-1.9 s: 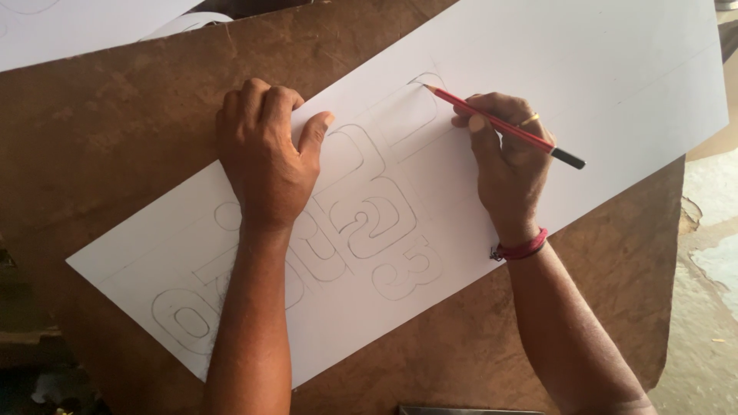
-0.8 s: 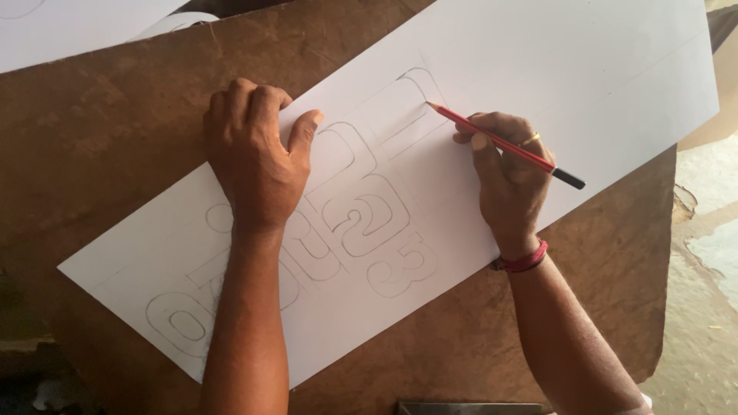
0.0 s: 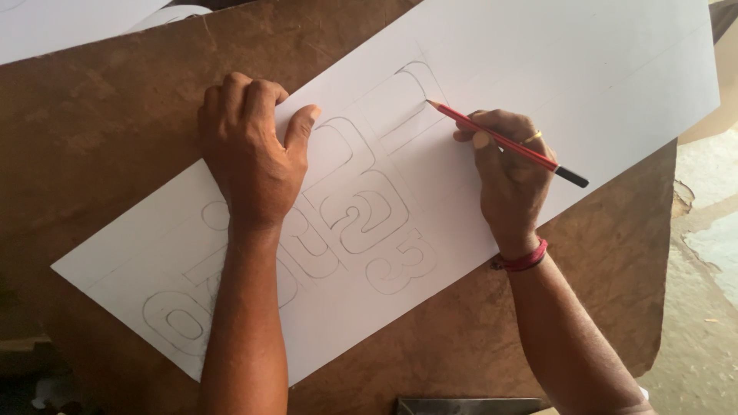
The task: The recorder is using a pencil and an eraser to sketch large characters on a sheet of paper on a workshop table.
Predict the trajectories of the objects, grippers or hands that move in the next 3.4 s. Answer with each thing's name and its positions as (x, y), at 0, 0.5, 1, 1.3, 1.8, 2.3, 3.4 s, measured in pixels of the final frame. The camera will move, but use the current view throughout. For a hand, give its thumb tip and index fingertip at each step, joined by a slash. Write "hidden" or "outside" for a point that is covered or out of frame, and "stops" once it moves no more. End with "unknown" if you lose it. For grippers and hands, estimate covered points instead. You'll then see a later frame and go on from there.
red pencil with black end: (507, 143) (507, 147) (508, 141) (511, 147) (443, 277) (423, 322) hidden
large white paper sheet with sketched characters: (399, 159) (399, 159) (399, 159) (399, 159) (389, 157) (371, 165) (340, 156)
left hand: (317, 107)/(284, 105) (316, 108)/(284, 109) (315, 108)/(283, 109) (315, 107)/(282, 108) (306, 105)/(273, 105) (301, 104)/(271, 106) (251, 85)/(236, 107)
right hand: (480, 132)/(478, 120) (479, 136)/(476, 125) (481, 131)/(479, 118) (480, 138)/(478, 126) (426, 273)/(424, 252) (408, 324)/(401, 301) (455, 395)/(440, 384)

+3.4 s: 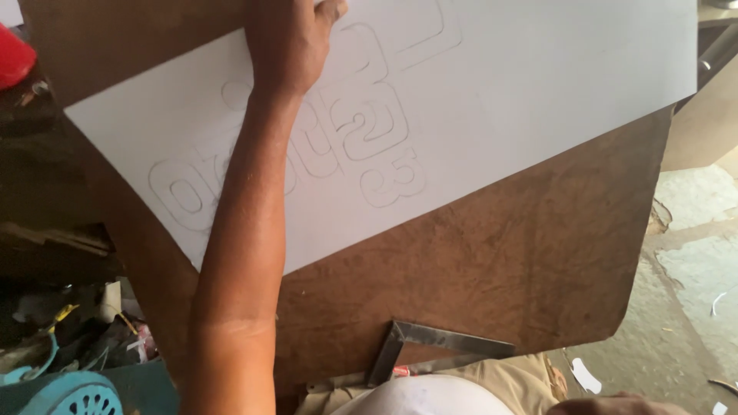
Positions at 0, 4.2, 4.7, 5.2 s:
red pencil with black end: hidden (489, 142) (496, 153) (501, 162)
right hand: (461, 299)/(449, 287) (463, 131)/(466, 127) (473, 142)/(474, 139) (477, 149)/(478, 147)

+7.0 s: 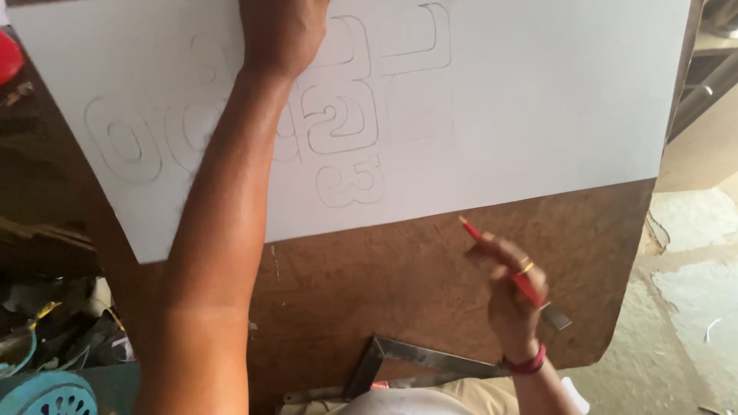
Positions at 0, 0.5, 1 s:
red pencil with black end: (512, 270) (524, 122) (524, 116)
right hand: (489, 263)/(484, 243) (503, 110)/(507, 101) (501, 105)/(506, 94)

